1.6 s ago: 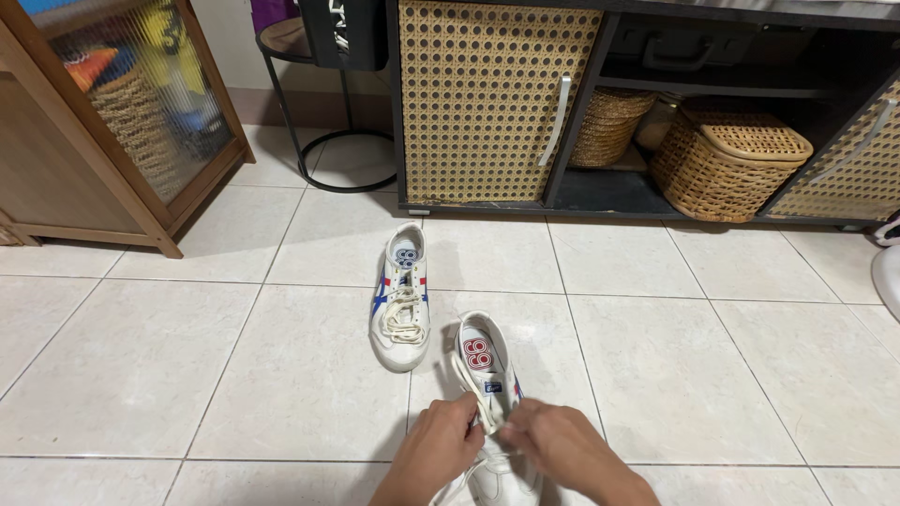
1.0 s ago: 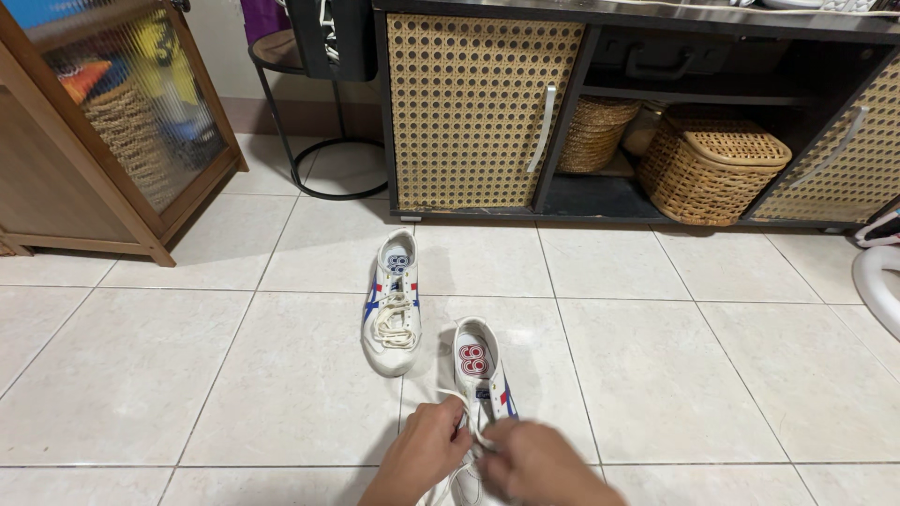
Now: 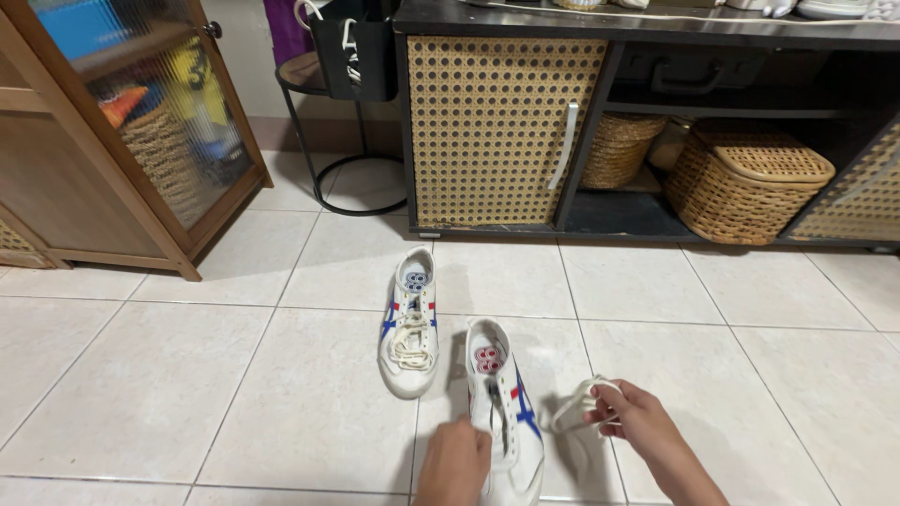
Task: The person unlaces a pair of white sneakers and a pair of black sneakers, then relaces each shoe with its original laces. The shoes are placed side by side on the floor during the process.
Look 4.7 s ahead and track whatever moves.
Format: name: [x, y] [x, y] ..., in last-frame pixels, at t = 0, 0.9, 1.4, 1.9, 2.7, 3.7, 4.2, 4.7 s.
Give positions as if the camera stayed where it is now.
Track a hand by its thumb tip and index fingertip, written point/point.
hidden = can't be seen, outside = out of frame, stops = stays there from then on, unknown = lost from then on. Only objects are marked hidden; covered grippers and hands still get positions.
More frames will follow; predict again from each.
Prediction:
white sneaker with red insole logo: [502, 413] [472, 319] stops
white shoelace: [588, 403] [565, 387] [553, 404] [553, 391] [486, 349] [477, 341] [477, 349] [477, 349]
left hand: [481, 434]/[471, 442] [548, 343]/[560, 361] [542, 295]/[540, 329] [551, 389]/[507, 343] [465, 340]/[475, 322] [460, 382]/[489, 346] [453, 378]/[484, 344] [491, 385]/[505, 360]
right hand: [606, 386]/[590, 406] [566, 397]/[562, 396] [564, 386]/[529, 379] [566, 363]/[543, 355] [509, 391]/[498, 363] [594, 389]/[581, 393] [893, 500]/outside outside

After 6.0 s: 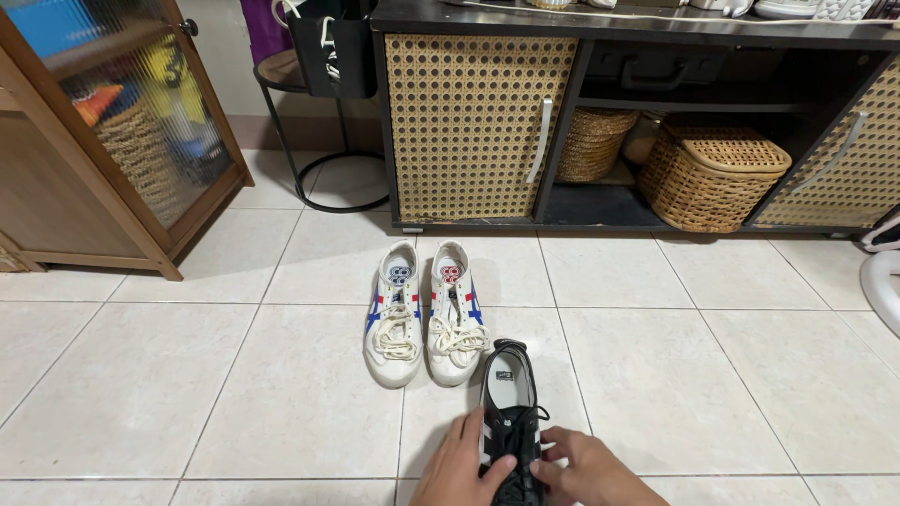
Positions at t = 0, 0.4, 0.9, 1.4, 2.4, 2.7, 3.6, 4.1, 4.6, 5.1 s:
black sneaker with white stripes: [509, 422] [509, 416] [511, 435] [507, 452] [509, 439] [509, 439] [513, 440] [500, 435] [495, 437] [514, 434]
black shoelace: [516, 439] [525, 423] [512, 429] [517, 421] [519, 412] [504, 421] [519, 429] [493, 431] [498, 454] [544, 405]
left hand: [511, 458]/[481, 402] [520, 449]/[513, 426] [509, 421]/[506, 428] [514, 424]/[506, 422] [502, 360]/[510, 390] [363, 308]/[361, 319] [518, 447]/[515, 438] [432, 325]/[449, 350] [495, 419]/[463, 393] [493, 422]/[474, 420]
right hand: [536, 461]/[544, 436] [538, 416]/[536, 401] [513, 443]/[509, 413] [538, 411]/[535, 398] [537, 408]/[536, 375] [536, 388]/[540, 393] [537, 421]/[540, 414] [531, 426]/[534, 426] [509, 448]/[517, 438] [595, 344]/[583, 368]

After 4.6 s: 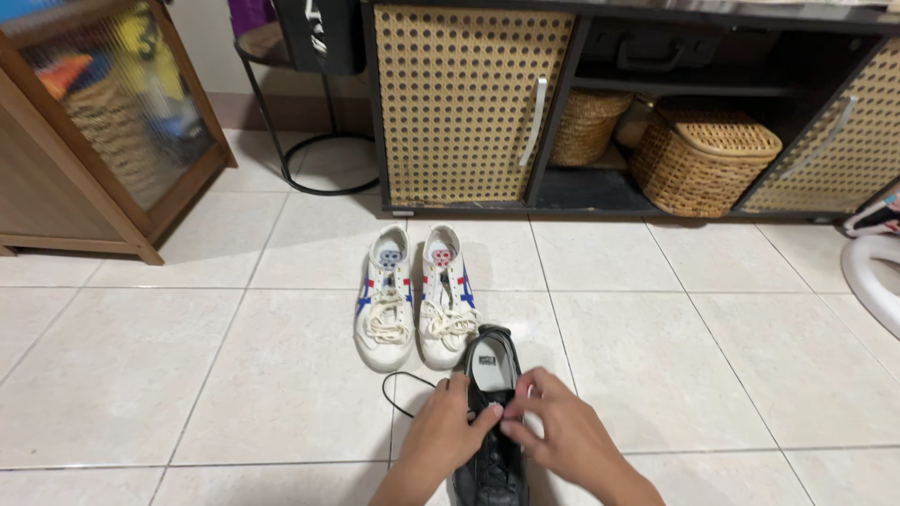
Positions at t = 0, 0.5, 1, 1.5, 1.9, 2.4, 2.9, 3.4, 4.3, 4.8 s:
black sneaker with white stripes: [491, 419] [510, 416] [496, 411] [504, 413] [511, 411] [509, 409] [507, 409] [508, 407] [514, 412] [517, 408]
black shoelace: [494, 436] [540, 387] [555, 384] [508, 427] [514, 427] [513, 433] [513, 433] [516, 428] [464, 431] [514, 436]
left hand: [490, 401]/[457, 376] [488, 404]/[469, 403] [475, 398]/[465, 396] [488, 421]/[499, 399] [501, 428]/[506, 403] [503, 433]/[497, 404] [507, 425]/[494, 400] [520, 426]/[515, 417] [358, 314]/[356, 319] [513, 406]/[483, 396]
right hand: [505, 429]/[512, 420] [590, 326]/[578, 350] [616, 326]/[602, 328] [528, 395]/[536, 405] [540, 396]/[547, 406] [540, 394]/[541, 397] [529, 403]/[531, 372] [534, 400]/[534, 380] [551, 403]/[553, 396] [526, 431]/[533, 427]

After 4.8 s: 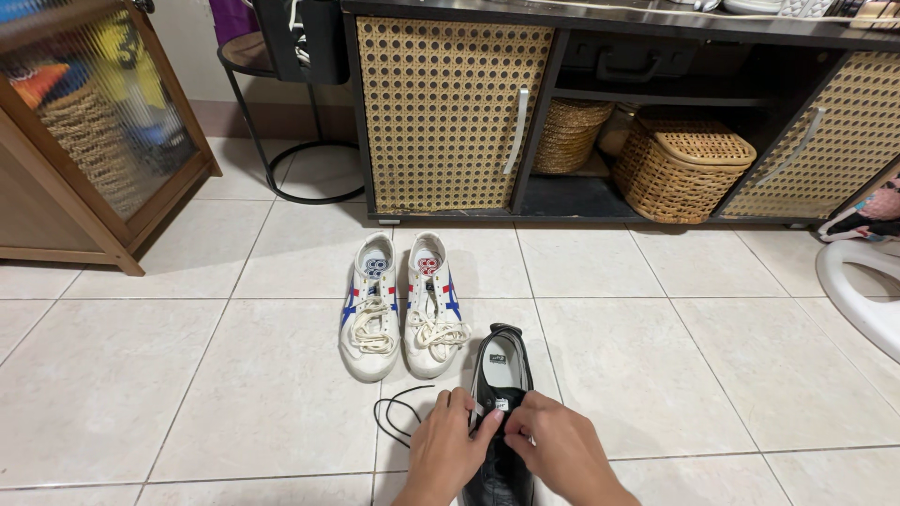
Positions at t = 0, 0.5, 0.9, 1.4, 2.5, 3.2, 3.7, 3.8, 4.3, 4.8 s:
black sneaker with white stripes: [501, 419] [484, 429] [497, 431] [484, 421] [489, 431] [490, 428] [482, 424] [495, 428] [495, 420] [493, 429]
black shoelace: [498, 447] [482, 452] [491, 458] [511, 425] [505, 452] [487, 445] [439, 414] [444, 427] [451, 443] [491, 456]
left hand: [497, 416]/[468, 406] [471, 410]/[461, 415] [478, 416]/[471, 428] [468, 402]/[459, 417] [473, 420]/[463, 413] [496, 429]/[492, 440] [395, 319]/[375, 369] [413, 320]/[388, 378] [412, 366]/[407, 347] [488, 424]/[465, 421]
right hand: [510, 441]/[517, 437] [506, 428]/[534, 433] [502, 434]/[513, 436] [534, 390]/[537, 411] [566, 383]/[566, 357] [522, 427]/[524, 394] [524, 422]/[532, 394] [528, 413]/[538, 390] [533, 409]/[532, 406] [520, 442]/[516, 426]

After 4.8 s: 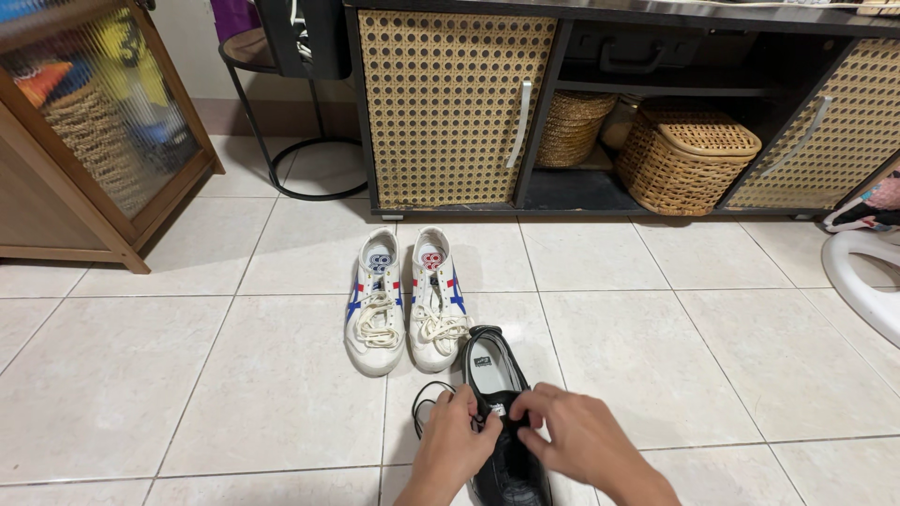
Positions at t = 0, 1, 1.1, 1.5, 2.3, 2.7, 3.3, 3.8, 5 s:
black shoelace: [499, 447] [512, 430] [515, 430] [545, 391] [491, 454] [490, 454] [494, 453] [493, 454] [487, 441]
left hand: [495, 415]/[472, 413] [471, 407]/[460, 401] [467, 408]/[456, 401] [466, 409]/[457, 403] [468, 411]/[447, 416] [473, 429]/[473, 427] [480, 454]/[478, 450] [484, 450]/[479, 450] [430, 370]/[430, 391]
right hand: [527, 433]/[523, 417] [543, 378]/[537, 416] [550, 368]/[551, 411] [630, 337]/[594, 349] [509, 434]/[507, 420] [488, 443]/[510, 440] [499, 431]/[505, 439] [501, 430]/[505, 439] [502, 431]/[512, 440]

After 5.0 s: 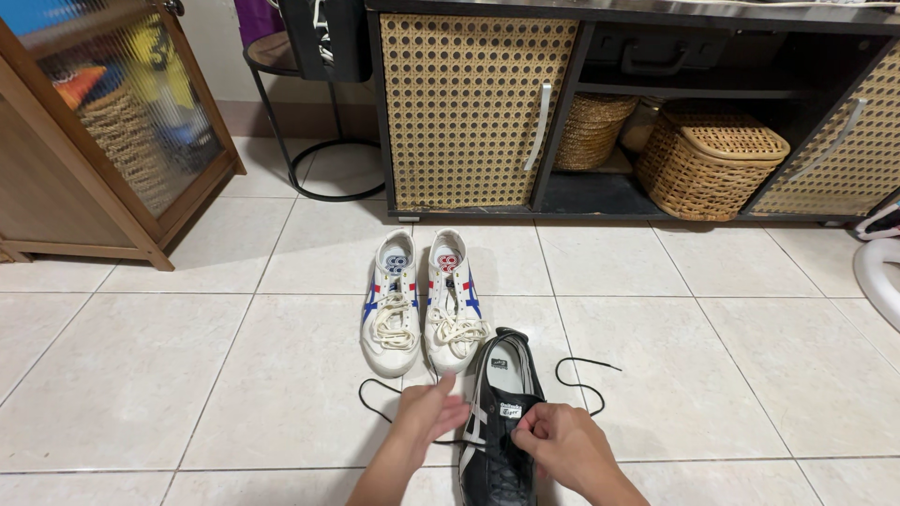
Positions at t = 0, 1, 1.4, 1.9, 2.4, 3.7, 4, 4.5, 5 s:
white sneaker with red insole logo: [451, 302] [409, 298] [397, 301] stops
white sneaker with blue insole logo: [391, 304] [360, 300] [347, 298] stops
white shoelace: [458, 330] [413, 327] [398, 333] stops
white shoelace: [391, 326] [350, 319] [334, 318] stops
black sneaker with white stripes: [502, 420] [506, 409] [502, 412] [509, 416] [510, 422] [479, 414] [491, 420] [504, 422] [510, 417]
black shoelace: [503, 454] [503, 454] [503, 454] [524, 446] [444, 400] [558, 390] [557, 431] [510, 455] [427, 409]
left hand: [444, 373]/[444, 394] [394, 352]/[386, 365] [380, 360]/[375, 373] [520, 450]/[519, 445] [345, 328]/[364, 340] [448, 407]/[435, 406] [470, 413]/[459, 407] [500, 459]/[493, 458] [310, 327]/[317, 362]
right hand: [518, 437]/[528, 446] [521, 431]/[528, 439] [520, 421]/[526, 435] [540, 433]/[540, 433] [541, 431]/[551, 438] [682, 347]/[681, 373] [602, 371]/[599, 376] [522, 414]/[535, 432] [551, 423]/[560, 417]

